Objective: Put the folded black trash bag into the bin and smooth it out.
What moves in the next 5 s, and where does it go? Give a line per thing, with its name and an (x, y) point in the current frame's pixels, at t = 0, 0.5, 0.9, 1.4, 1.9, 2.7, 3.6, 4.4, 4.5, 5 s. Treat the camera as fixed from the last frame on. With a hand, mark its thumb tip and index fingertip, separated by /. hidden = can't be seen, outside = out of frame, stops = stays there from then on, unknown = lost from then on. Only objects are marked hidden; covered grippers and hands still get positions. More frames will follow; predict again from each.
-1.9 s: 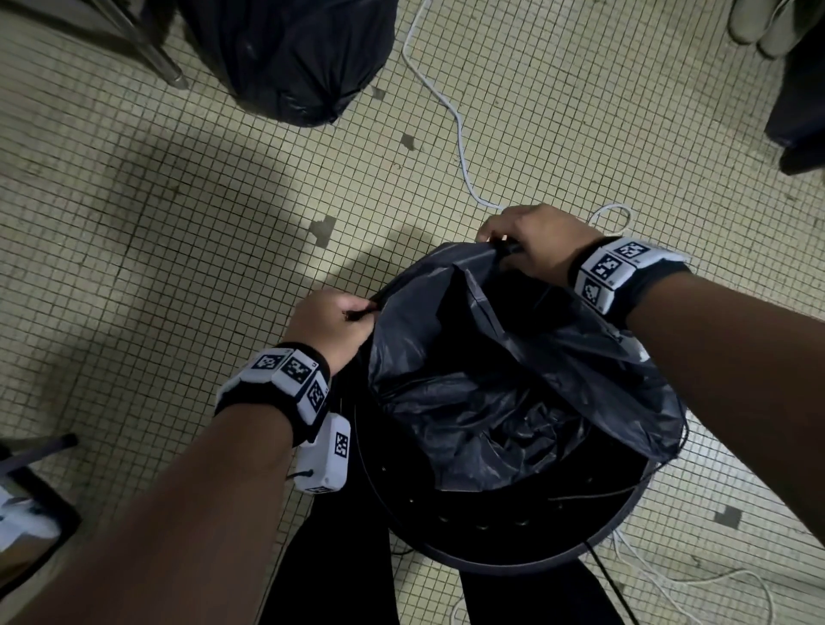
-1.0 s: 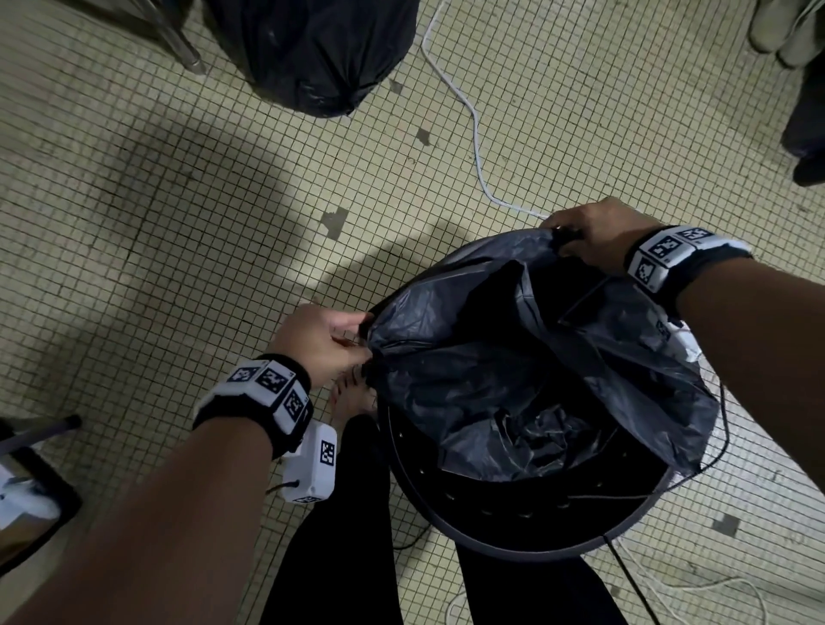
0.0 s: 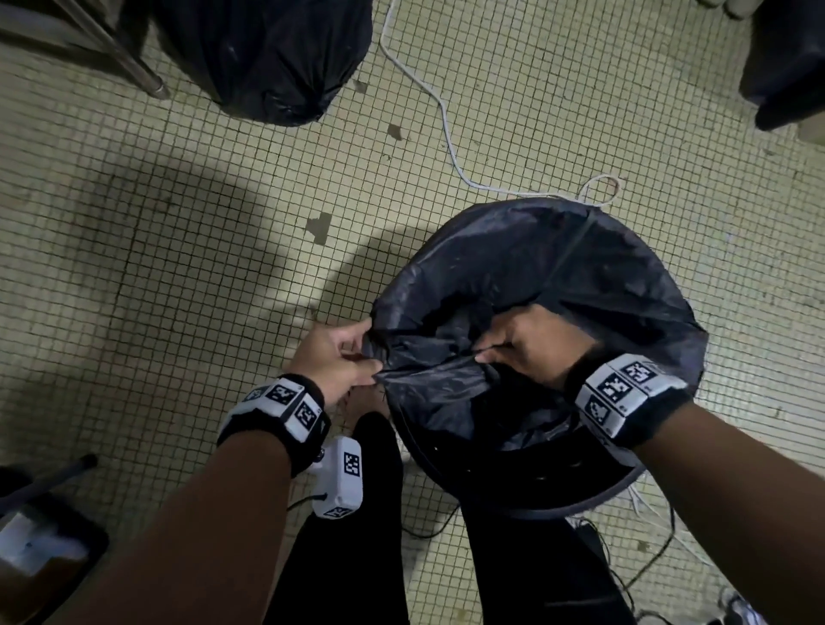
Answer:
black trash bag: (535, 316) (528, 334) (508, 341) (494, 340) (540, 345) (534, 341) (535, 358) (535, 356) stops
left hand: (380, 370)/(370, 323) (354, 385)/(353, 338) (350, 390)/(355, 333) (351, 370)/(361, 325) (389, 321)/(405, 280) (393, 302)/(413, 256) (392, 358)/(397, 303) (383, 384)/(384, 324) (371, 387)/(383, 336) (339, 391)/(346, 352)
right hand: (478, 355)/(473, 350) (525, 456)/(512, 453) (459, 274)/(436, 257) (443, 244)/(440, 241) (509, 230)/(504, 229) (467, 219)/(457, 223) (437, 276)/(405, 265) (478, 256)/(445, 230) (481, 256)/(448, 229) (491, 246)/(460, 218)

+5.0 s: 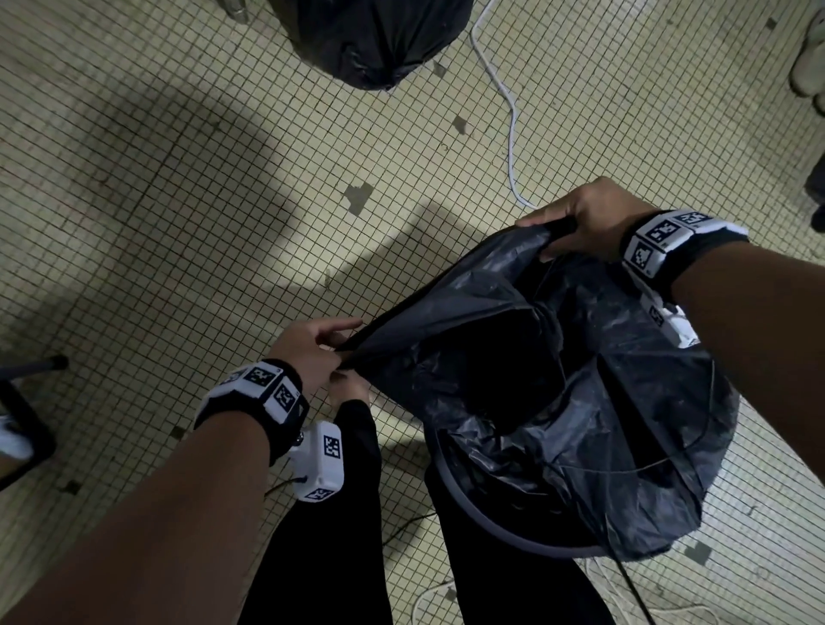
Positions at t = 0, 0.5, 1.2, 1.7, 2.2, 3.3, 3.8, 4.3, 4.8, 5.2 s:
black trash bag: (561, 380) (551, 392) (547, 383) (547, 391) (540, 400) (538, 391) (538, 397) (546, 399) (564, 406) (575, 390)
left hand: (344, 362)/(362, 325) (386, 323)/(368, 363) (361, 385)/(365, 348) (403, 339)/(389, 366) (390, 417)/(353, 360) (412, 391)/(394, 376) (372, 373)/(369, 373) (381, 438)/(376, 424) (439, 467)/(413, 430) (421, 467)/(408, 438)
right hand: (543, 260)/(519, 222) (516, 265)/(494, 237) (517, 257)/(499, 233) (519, 253)/(496, 241) (529, 246)/(515, 239) (487, 270)/(459, 244) (511, 253)/(487, 235) (511, 244)/(497, 242) (522, 320)/(520, 256) (452, 508)/(477, 489)

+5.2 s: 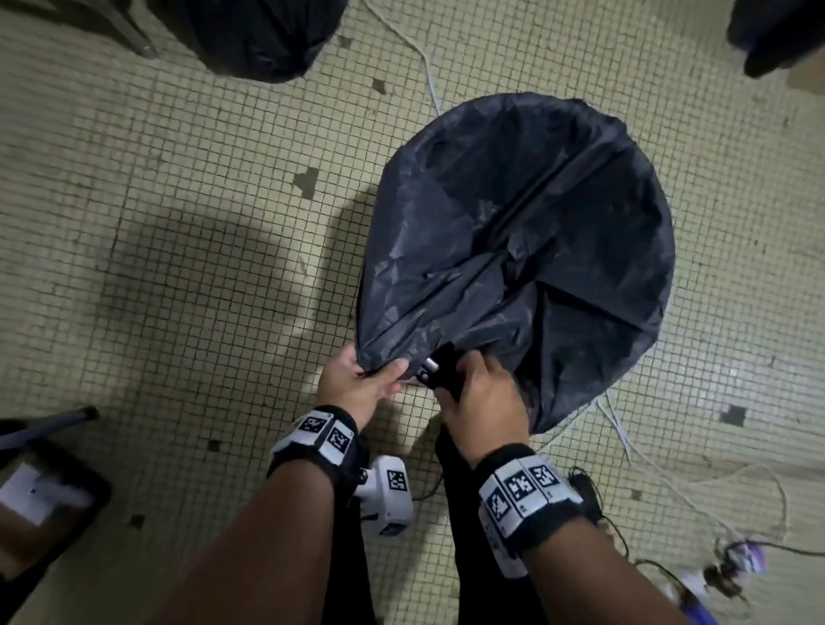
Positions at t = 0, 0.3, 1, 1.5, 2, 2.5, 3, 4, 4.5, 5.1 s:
black trash bag: (516, 251) (509, 260) (518, 269) (524, 264) (515, 284) (484, 300) (495, 300) (489, 285) (495, 269) (486, 256)
left hand: (405, 365)/(389, 347) (370, 353)/(358, 344) (398, 345)/(375, 341) (393, 331)/(383, 330) (365, 363)/(361, 357) (364, 355)/(357, 362) (373, 383)/(367, 410) (364, 360)/(368, 357) (357, 371)/(343, 368) (414, 341)/(402, 325)
right hand: (441, 388)/(459, 367) (475, 427)/(474, 426) (485, 420)/(476, 440) (500, 408)/(492, 418) (501, 429)/(487, 428) (470, 410)/(468, 420) (510, 434)/(548, 437) (483, 421)/(486, 425) (505, 444)/(513, 435) (549, 385)/(541, 400)

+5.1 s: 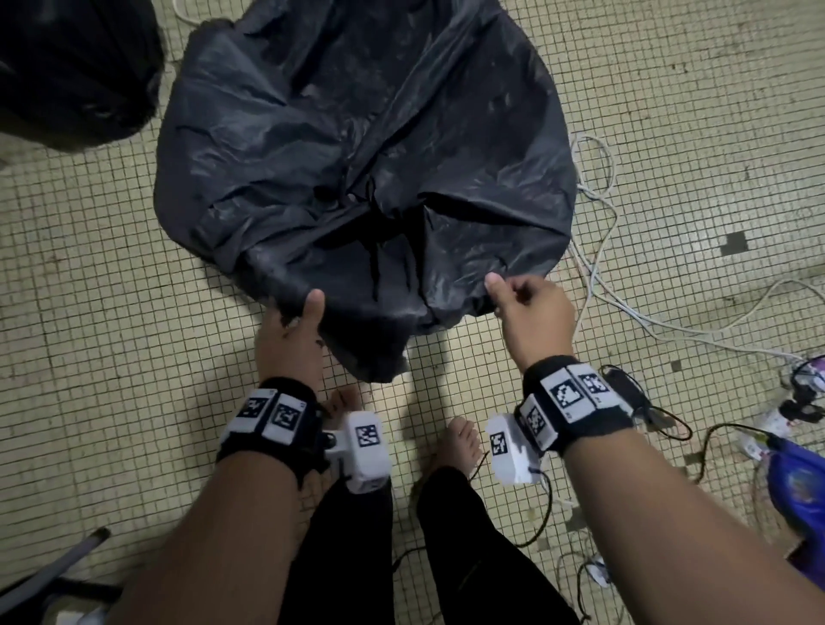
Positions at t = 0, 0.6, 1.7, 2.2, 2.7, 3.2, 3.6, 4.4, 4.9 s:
black trash bag: (371, 174) (349, 179) (351, 186) (340, 193) (343, 209) (333, 195) (338, 191) (354, 185) (338, 174)
left hand: (320, 288)/(311, 283) (331, 340)/(327, 343) (356, 335)/(350, 346) (230, 314)/(238, 321) (276, 356)/(278, 363) (272, 342)/(295, 358) (299, 323)/(297, 331) (345, 332)/(341, 348) (253, 294)/(249, 309)
right hand: (494, 271)/(498, 293) (479, 316)/(476, 341) (509, 257)/(523, 258) (468, 302)/(467, 330) (479, 345)/(477, 371) (522, 252)/(538, 238) (483, 260)/(521, 241) (508, 244)/(516, 249) (451, 279)/(454, 300)

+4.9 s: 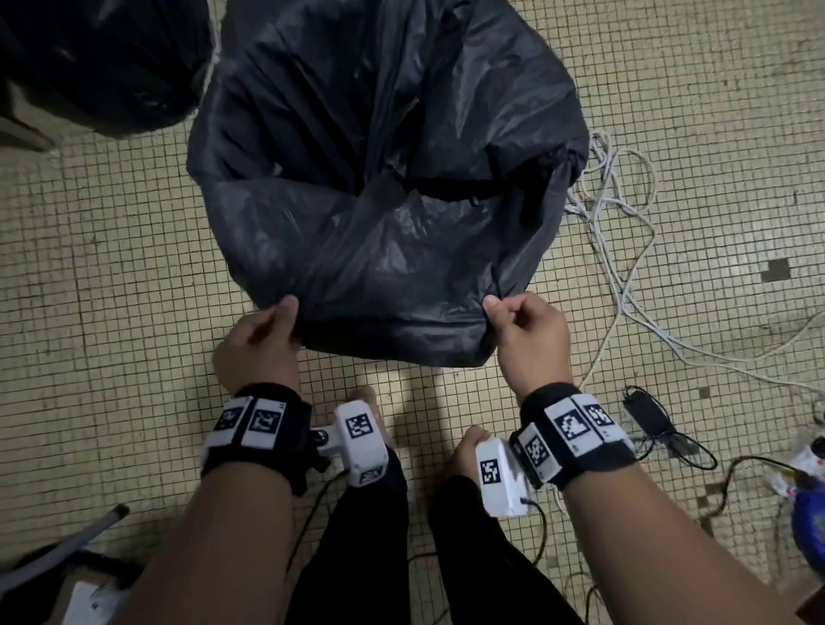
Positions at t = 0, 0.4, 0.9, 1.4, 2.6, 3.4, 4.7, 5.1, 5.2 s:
left hand: (298, 296)/(292, 310) (284, 341)/(287, 353) (279, 358)/(276, 363) (325, 289)/(302, 295) (322, 338)/(322, 346) (339, 335)/(324, 354) (224, 306)/(230, 320) unknown
right hand: (494, 295)/(496, 316) (510, 361)/(514, 379) (562, 262)/(591, 245) (519, 258)/(523, 277) (527, 321)/(532, 336) (546, 225)/(581, 196) (554, 314)/(555, 335) (527, 261)/(566, 250) (481, 272)/(535, 242)

